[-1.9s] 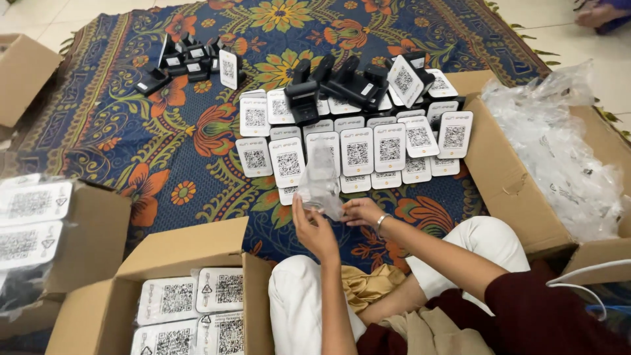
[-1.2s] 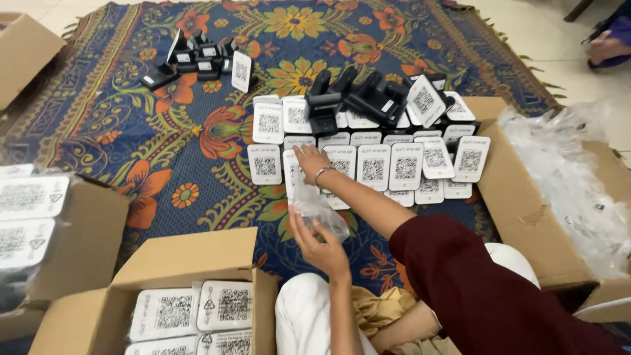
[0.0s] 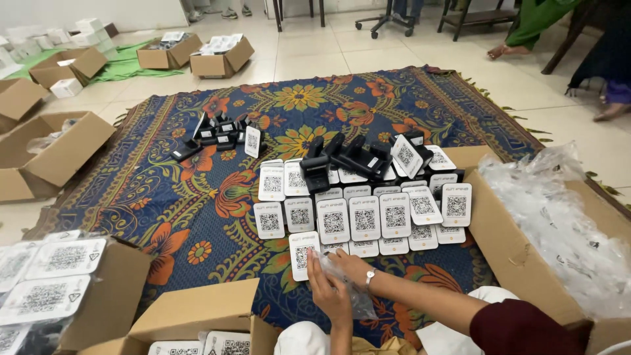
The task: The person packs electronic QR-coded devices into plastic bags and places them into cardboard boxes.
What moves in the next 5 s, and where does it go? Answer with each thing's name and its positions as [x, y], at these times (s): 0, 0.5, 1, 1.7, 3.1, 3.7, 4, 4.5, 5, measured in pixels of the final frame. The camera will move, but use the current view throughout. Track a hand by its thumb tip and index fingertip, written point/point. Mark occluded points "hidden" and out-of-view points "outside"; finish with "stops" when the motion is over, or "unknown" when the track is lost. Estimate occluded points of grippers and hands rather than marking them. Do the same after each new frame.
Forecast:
clear plastic bag: [350, 286] [364, 286] [368, 282] [385, 293] [414, 255] [398, 259] [431, 277] [443, 292] [458, 287]
white-faced QR code device: hidden [418, 306] [396, 314] [535, 272] [455, 279] [437, 275] [438, 272] [438, 278] [449, 264]
left hand: [323, 273]/[314, 256] [337, 277]/[321, 260] [354, 291]/[353, 263] [365, 295]/[372, 278] [425, 288]/[435, 251] [438, 288]/[455, 251] [474, 319]/[500, 287] [492, 298]/[497, 262] [485, 282]/[477, 244]
right hand: [342, 278]/[330, 260] [407, 295]/[410, 262] [405, 318]/[402, 303] [500, 251]/[468, 236] [466, 281]/[451, 274] [451, 291]/[440, 278] [439, 292]/[437, 277] [447, 291]/[432, 284] [467, 293]/[452, 273]

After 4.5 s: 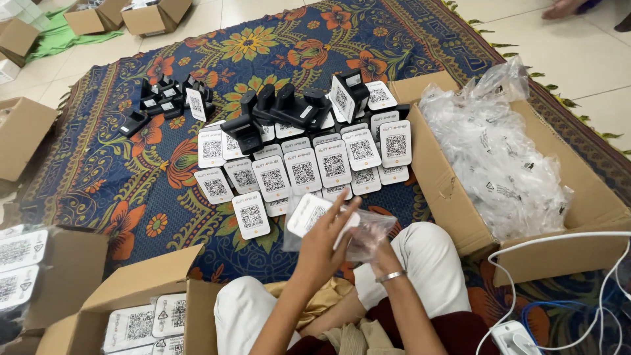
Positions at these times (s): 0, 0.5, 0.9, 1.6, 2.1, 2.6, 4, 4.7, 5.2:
clear plastic bag: [340, 229] [345, 223] [337, 238] [327, 243] [322, 244] [325, 240] [326, 234] [324, 240] [327, 252]
white-faced QR code device: [320, 220] [320, 207] [318, 228] [327, 257] [321, 257] [323, 256] stops
left hand: [353, 232]/[356, 200] [358, 217]/[350, 184] [339, 234]/[332, 214] [328, 252]/[315, 242] [312, 225]/[322, 219] [300, 216]/[300, 214] [308, 212]/[310, 209] [316, 223]/[311, 203] [340, 236]/[324, 233]
right hand: [360, 225]/[352, 219] [359, 227]/[351, 210] [345, 234]/[341, 226] [318, 236]/[319, 232] [335, 246]/[332, 231] [355, 218]/[342, 219] [339, 233]/[337, 224] [325, 227]/[326, 224] [343, 229]/[345, 231]

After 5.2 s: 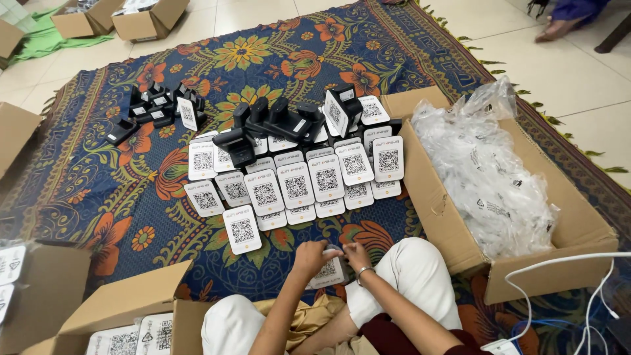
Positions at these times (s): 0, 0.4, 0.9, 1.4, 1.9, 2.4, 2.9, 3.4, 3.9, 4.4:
clear plastic bag: [327, 268] [324, 250] [239, 284] outside [145, 354] [140, 343] [147, 341] [164, 335] [147, 333] [129, 341]
white-faced QR code device: [326, 271] [324, 252] [245, 285] outside outside [146, 342] [151, 340] [168, 333] [151, 333] [134, 340]
left hand: [342, 254]/[325, 249] [297, 235]/[305, 239] [232, 287]/[223, 279] outside/[137, 353] outside/[149, 353] [171, 346]/[167, 346] [178, 342]/outside [185, 343]/[174, 351] [160, 342]/[156, 344] [145, 349]/outside
right hand: [343, 243]/[344, 245] [334, 247]/[335, 249] [252, 269]/[257, 249] outside/[146, 314] [169, 354]/[170, 347] outside/[164, 336] [170, 354]/[171, 334] [181, 345]/[172, 323] stops

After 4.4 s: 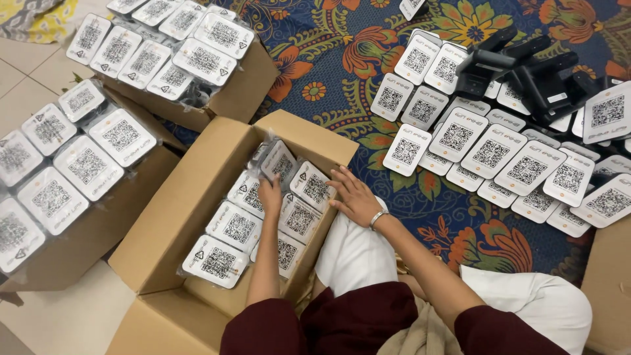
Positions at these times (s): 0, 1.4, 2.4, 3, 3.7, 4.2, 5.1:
clear plastic bag: [275, 161] hidden [325, 165] stops
white-faced QR code device: [278, 163] hidden [326, 166] stops
clear plastic bag: hidden hidden [535, 229] [534, 238] [530, 231] [526, 229] [519, 222]
left hand: [279, 175]/[268, 176] [600, 297]/[596, 274] [512, 202]/[503, 189] [500, 197]/[501, 198] [489, 190]/[489, 190] [483, 183]/[482, 184] [512, 203]/[506, 201]
right hand: [330, 201]/[328, 181] outside [565, 226]/[569, 215] [583, 234]/[586, 222] [600, 246]/[607, 240] [597, 247]/[615, 244] [526, 223]/[524, 212]

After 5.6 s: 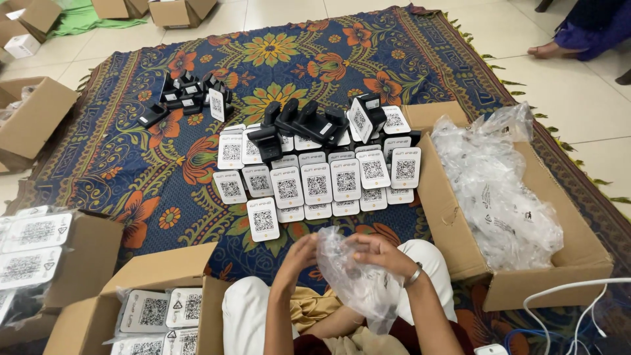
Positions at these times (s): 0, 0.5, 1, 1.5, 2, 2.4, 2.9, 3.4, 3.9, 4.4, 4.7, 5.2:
clear plastic bag: [357, 278] [317, 241] [320, 248] [331, 253] [335, 244] [340, 242] [321, 247] [350, 227] [346, 221] [354, 238] [360, 231] [354, 229]
left hand: [314, 237]/[324, 237] [266, 231]/[274, 236] [273, 231]/[282, 236] [289, 229]/[298, 232] [286, 229]/[295, 232] [285, 229]/[291, 233] [273, 231]/[282, 237] [289, 208]/[292, 201] [301, 190]/[310, 199] [333, 203]/[333, 210] [329, 199]/[331, 199] [320, 199]/[323, 205]
right hand: [355, 257]/[344, 243] [389, 218]/[378, 212] [364, 231]/[359, 222] [365, 235]/[365, 223] [392, 222]/[386, 217] [400, 218]/[395, 211] [366, 232]/[356, 232] [399, 223]/[382, 203] [367, 256]/[366, 218] [394, 231]/[382, 205] [411, 226]/[399, 203] [406, 226]/[400, 200]

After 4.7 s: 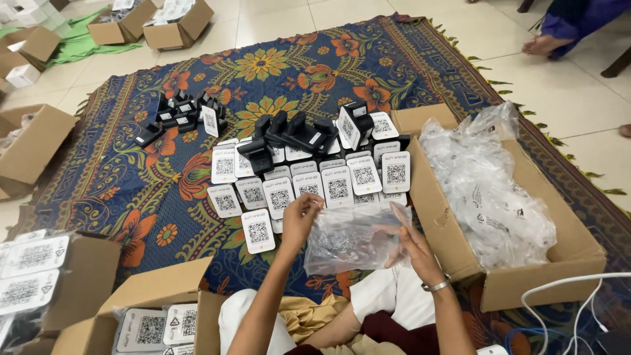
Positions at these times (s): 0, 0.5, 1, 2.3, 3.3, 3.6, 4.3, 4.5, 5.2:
clear plastic bag: [355, 237] [350, 235] [351, 241] [343, 207] [253, 244] [218, 233] [229, 233] [239, 237] [278, 243]
white-faced QR code device: [258, 231] [258, 231] [258, 231] [258, 231] [258, 231] [263, 225] [297, 243] [323, 256] [319, 271]
left hand: [323, 207]/[326, 207] [315, 207]/[319, 213] [307, 205]/[317, 217] [366, 241]/[344, 209] [244, 257]/[242, 254] [223, 245]/[199, 254] [232, 243]/[213, 238] [238, 246]/[225, 236] [269, 249]/[273, 232]
right hand: [404, 229]/[392, 207] [399, 230]/[393, 204] [400, 230]/[394, 202] [409, 230]/[393, 203] [263, 230]/[258, 231] [267, 221]/[269, 208] [286, 270]/[279, 269] [311, 281]/[301, 280] [327, 263]/[331, 257]

